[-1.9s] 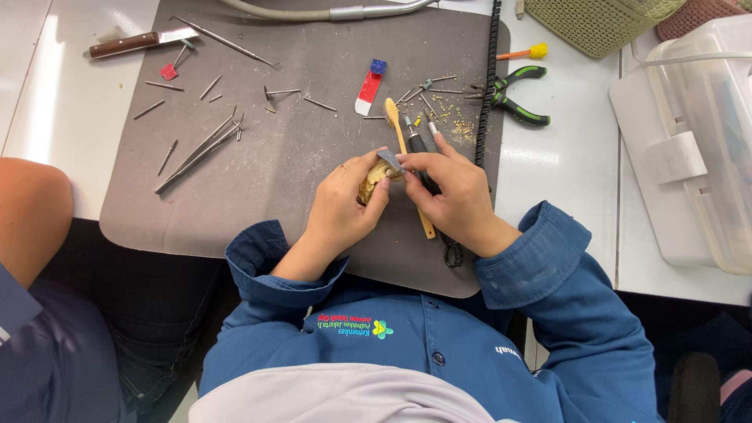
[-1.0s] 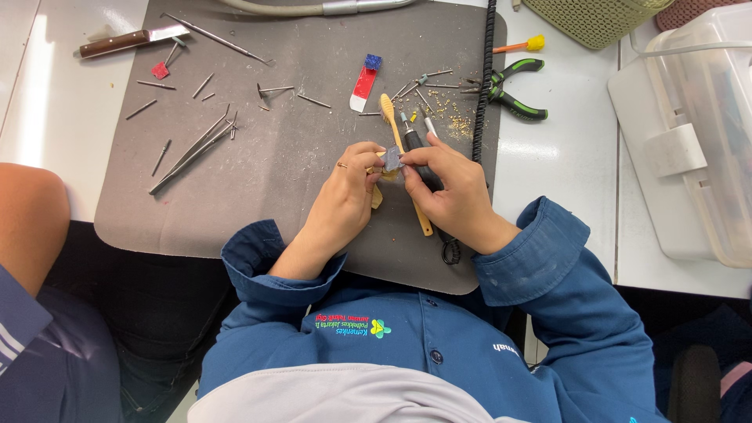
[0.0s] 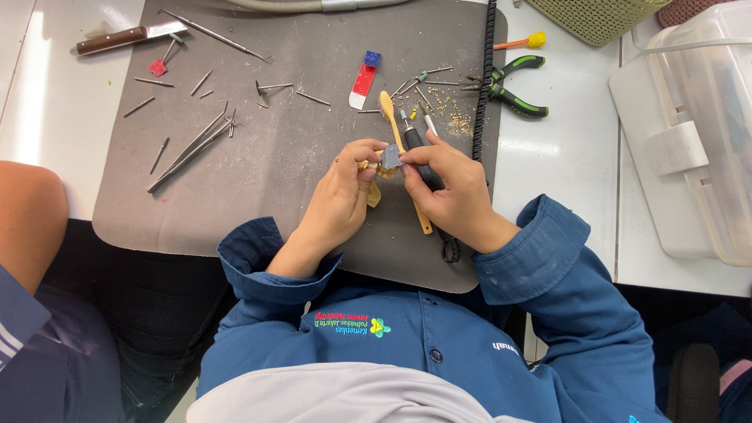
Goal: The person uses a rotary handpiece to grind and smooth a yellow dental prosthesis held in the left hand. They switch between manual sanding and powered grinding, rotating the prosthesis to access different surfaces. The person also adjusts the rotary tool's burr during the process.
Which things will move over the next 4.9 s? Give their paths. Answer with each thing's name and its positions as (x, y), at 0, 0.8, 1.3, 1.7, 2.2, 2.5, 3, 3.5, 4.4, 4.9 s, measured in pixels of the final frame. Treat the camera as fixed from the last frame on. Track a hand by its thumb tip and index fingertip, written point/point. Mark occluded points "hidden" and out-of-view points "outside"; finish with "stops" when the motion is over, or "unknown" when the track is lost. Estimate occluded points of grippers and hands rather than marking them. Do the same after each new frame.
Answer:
yellow dental cast: (380, 181) (379, 180) (392, 189) (390, 190) stops
small blue-gray paper piece: (391, 156) (394, 153) (410, 150) (402, 160) (399, 174) (395, 179) (393, 183) (393, 182) (397, 179) (393, 173)
left hand: (373, 167)/(373, 156) (376, 171)/(376, 157) (391, 185)/(394, 170) (392, 188)/(393, 171) (392, 193)/(393, 173) (393, 196)/(394, 173) (391, 195)/(394, 172) (391, 196)/(396, 169) (393, 195)/(399, 165) (389, 190)/(393, 175)
right hand: (406, 168)/(405, 159) (409, 160)/(410, 153) (422, 148)/(426, 143) (414, 162)/(401, 139) (409, 172)/(399, 163) (405, 178)/(395, 169) (403, 186)/(392, 181) (406, 184)/(394, 177) (408, 179)/(398, 175) (416, 188)/(414, 178)

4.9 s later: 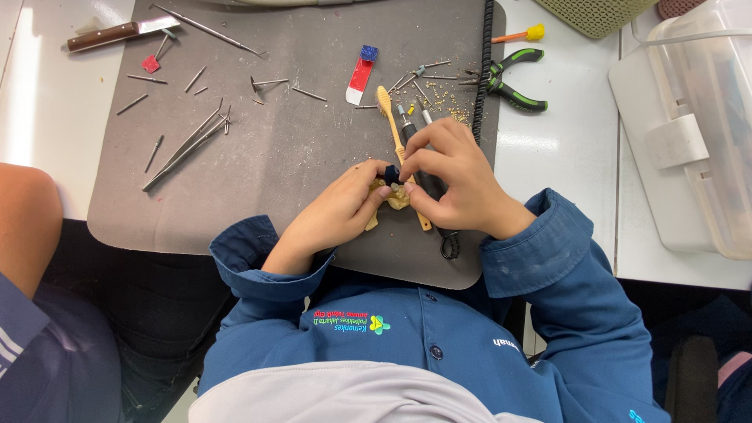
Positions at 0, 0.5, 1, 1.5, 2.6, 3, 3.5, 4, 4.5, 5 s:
yellow dental cast: (389, 195) (385, 201) (381, 198) (389, 210) (377, 232) (376, 226) (388, 212) (376, 218) (372, 224) (350, 228)
small blue-gray paper piece: (391, 174) (389, 176) (390, 176) (385, 213) (377, 249) (372, 241) (355, 241) (340, 235) hidden hidden
small ivory dental crown: hidden hidden hidden hidden hidden hidden (395, 213) (387, 221) (388, 221) (369, 224)
left hand: (388, 190)/(391, 176) (380, 187)/(386, 179) (375, 191)/(379, 165) (376, 205)/(371, 209) (375, 249)/(367, 245) (371, 245)/(362, 241) (358, 238)/(352, 243) (344, 230)/(338, 233) (365, 236)/(358, 204) (355, 228)/(348, 213)
right hand: (412, 188)/(410, 179) (398, 196)/(405, 188) (396, 193)/(408, 190) (391, 219)/(382, 183) (379, 241)/(387, 218) (378, 237)/(382, 217) (392, 220)/(393, 201) (385, 229)/(382, 197) (388, 228)/(379, 200) (370, 230)/(373, 221)

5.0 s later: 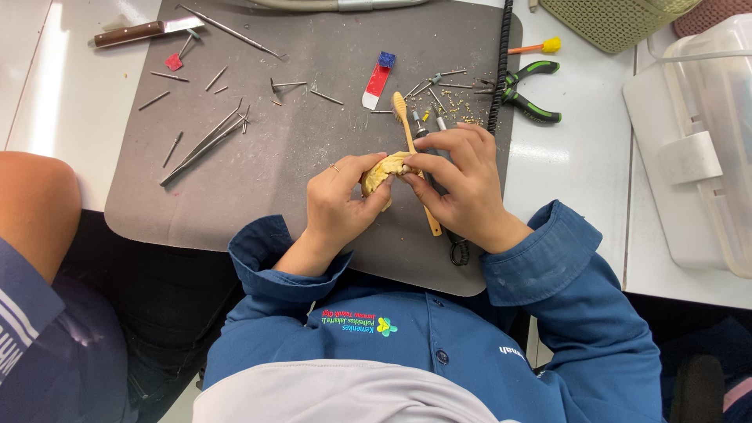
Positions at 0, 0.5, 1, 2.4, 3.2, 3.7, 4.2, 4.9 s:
yellow dental cast: (384, 170) (384, 171) (386, 169) (350, 129) stops
small ivory dental crown: (405, 169) (410, 173) (419, 176) (401, 190) (371, 157) (368, 164) (373, 167) (373, 153)
black rotary handpiece: (439, 188) (439, 188) (439, 188) (439, 188) (447, 184) (461, 193) (454, 175) (556, 145)
left hand: (387, 177)/(381, 156) (386, 176)/(381, 158) (382, 172)/(376, 155) (403, 193)/(400, 181) (376, 159)/(364, 156) (371, 166)/(359, 159) (377, 169)/(365, 162) (376, 162)/(369, 148)
right hand: (405, 178)/(411, 163) (413, 180)/(415, 168) (422, 182)/(420, 170) (407, 193)/(405, 184) (418, 184)/(420, 155) (451, 178)/(423, 168) (462, 162)/(432, 164) (532, 124)/(528, 82)

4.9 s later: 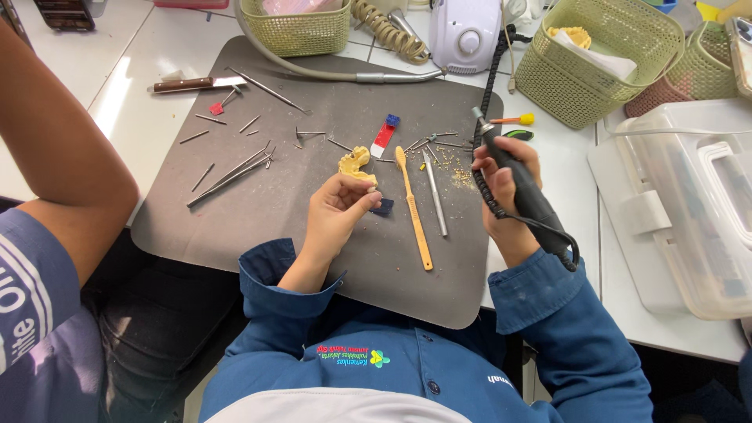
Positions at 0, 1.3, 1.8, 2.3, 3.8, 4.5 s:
small ivory dental crown: (372, 190) hidden hidden hidden (472, 180) (471, 183)
black rotary handpiece: (525, 193) (472, 202) (465, 118) (470, 140) (569, 213) (548, 270)
left hand: (375, 197)/(370, 185) (471, 225)/(483, 231) (457, 127)/(479, 134) (495, 175)/(503, 181) (465, 182)/(477, 173) (462, 187)/(471, 180)
right hand: (505, 173)/(502, 142) (471, 173)/(469, 146) (505, 273)/(520, 253) (526, 173)/(467, 149) (568, 211)/(568, 191) (515, 253)/(549, 233)

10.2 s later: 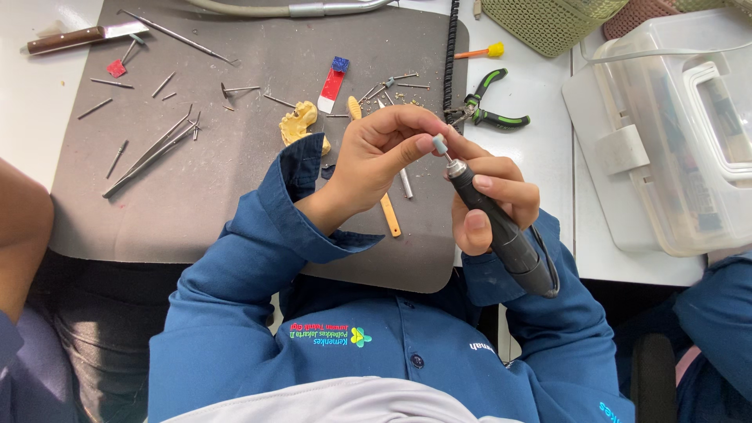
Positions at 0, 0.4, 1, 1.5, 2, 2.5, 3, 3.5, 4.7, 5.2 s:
black rotary handpiece: (502, 229) (507, 225) (506, 228) (510, 226) (516, 223) (510, 228) (505, 229) (510, 226) (499, 228) (497, 227)
left hand: (427, 143)/(440, 128) (429, 143)/(437, 127) (428, 147)/(437, 132) (430, 149)/(432, 133) (431, 152)/(435, 136) (431, 151)/(436, 133) (428, 149)/(431, 136) (427, 148)/(431, 135) (426, 150)/(426, 140) (424, 148)/(420, 142)
right hand: (482, 210)/(490, 178) (489, 206)/(496, 172) (489, 211)/(494, 176) (492, 209)/(496, 176) (498, 204)/(502, 170) (496, 214)/(497, 179) (484, 213)/(491, 180) (490, 209)/(499, 174) (478, 215)/(490, 180) (475, 210)/(488, 179)

